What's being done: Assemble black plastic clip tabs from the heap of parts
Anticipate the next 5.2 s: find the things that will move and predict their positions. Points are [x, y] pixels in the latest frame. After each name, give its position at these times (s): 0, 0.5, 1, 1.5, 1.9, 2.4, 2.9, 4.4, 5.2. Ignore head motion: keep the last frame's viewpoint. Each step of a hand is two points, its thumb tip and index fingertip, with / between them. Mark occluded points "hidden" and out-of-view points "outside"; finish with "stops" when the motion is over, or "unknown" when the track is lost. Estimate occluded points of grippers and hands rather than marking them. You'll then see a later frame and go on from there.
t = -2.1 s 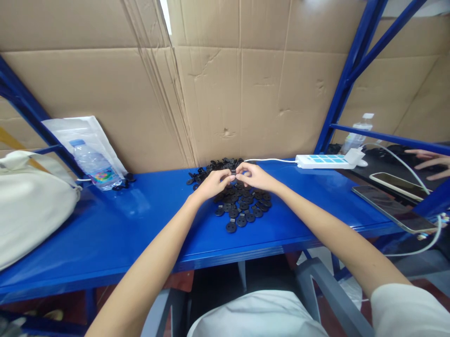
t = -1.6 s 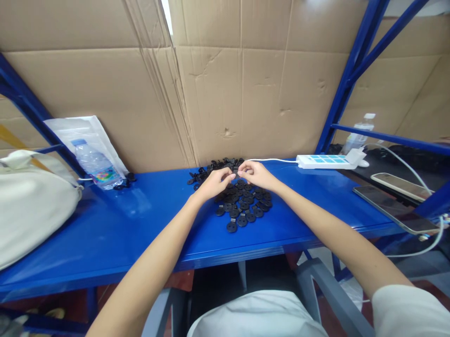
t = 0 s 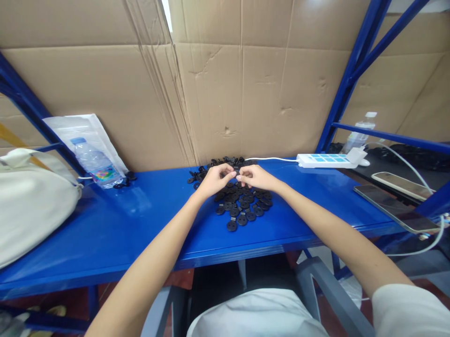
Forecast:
right hand: [236, 179]/[241, 183] [236, 178]/[241, 181] [235, 175]/[239, 177] [236, 176]/[240, 179] [235, 175]/[238, 176] [238, 173]/[237, 172] [238, 178]/[238, 182] [240, 175]/[239, 173] [237, 177]/[236, 171]

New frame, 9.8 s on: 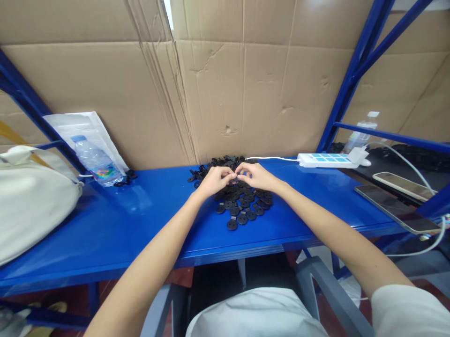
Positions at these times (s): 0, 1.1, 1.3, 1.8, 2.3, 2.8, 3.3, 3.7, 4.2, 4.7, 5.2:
black plastic clip tab: [237, 174] [237, 175] [237, 174] [238, 175] [238, 175] [236, 175] [256, 167] hidden hidden hidden hidden
black plastic clip tab: hidden hidden hidden hidden hidden hidden hidden hidden [245, 163] [250, 162] [240, 173]
left hand: [238, 176]/[236, 181] [237, 176]/[236, 175] [237, 177]/[236, 175] [240, 180]/[236, 175] [237, 176]/[236, 169] [237, 178]/[236, 172] [234, 175]/[234, 168] [234, 178]/[236, 175] [233, 180]/[235, 179] [232, 181]/[234, 182] [238, 178]/[235, 171]
right hand: [239, 177]/[236, 175] [239, 177]/[239, 176] [239, 176]/[238, 177] [241, 175]/[240, 176] [240, 178]/[241, 180] [239, 178]/[238, 178] [258, 166]/[256, 164] [252, 172]/[251, 172] [246, 163]/[244, 162] [250, 158]/[249, 161] [243, 174]/[241, 172]

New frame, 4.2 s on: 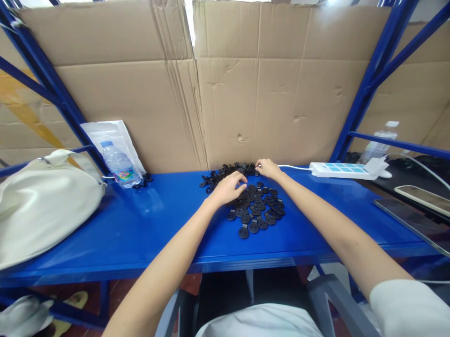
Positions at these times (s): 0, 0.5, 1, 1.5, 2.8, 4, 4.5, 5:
black plastic clip tab: [257, 168] [261, 168] [253, 178] [251, 180] [252, 182] [253, 185] [252, 184] [253, 179]
right hand: [257, 169]/[255, 168] [262, 164]/[261, 167] [255, 180]/[253, 177] [254, 184]/[251, 177] [256, 184]/[254, 185] [259, 185]/[257, 189] [256, 185]/[256, 189] [257, 181]/[253, 177]

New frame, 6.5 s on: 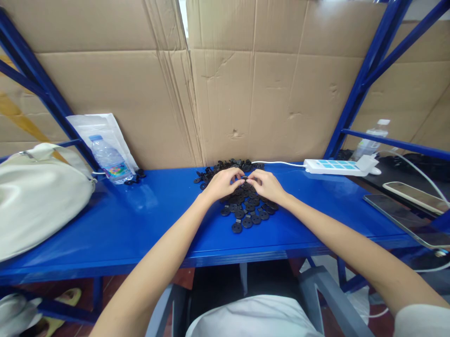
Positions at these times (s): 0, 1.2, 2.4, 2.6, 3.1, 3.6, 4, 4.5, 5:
left hand: [243, 181]/[244, 178] [238, 183]/[238, 185] [243, 180]/[244, 179] [243, 180]/[242, 180] [244, 184]/[241, 186] [244, 182]/[242, 184] [244, 181]/[242, 183] [241, 185]/[241, 180] [242, 183]/[238, 186]
right hand: [248, 181]/[248, 183] [246, 183]/[243, 181] [247, 181]/[245, 180] [249, 178]/[247, 178] [247, 179]/[246, 180] [248, 180]/[249, 185] [247, 179]/[249, 183] [246, 180]/[247, 172] [243, 184]/[244, 182]

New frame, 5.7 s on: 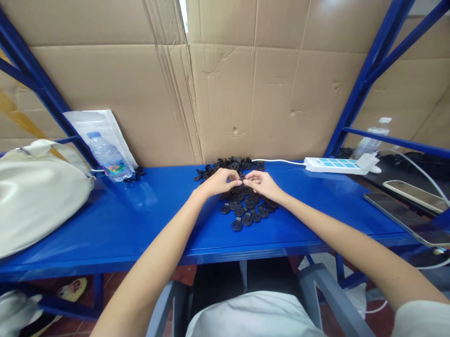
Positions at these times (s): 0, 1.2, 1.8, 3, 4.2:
black plastic clip tab: [243, 179] [261, 179] hidden hidden hidden
left hand: [242, 183]/[239, 185] [240, 184]/[240, 186] [239, 186]/[240, 189] [243, 168]/[239, 182] [246, 180]/[238, 184]
right hand: [242, 183]/[246, 181] [262, 176]/[261, 179] [243, 171]/[241, 169] [247, 181]/[243, 184] [243, 176]/[248, 184]

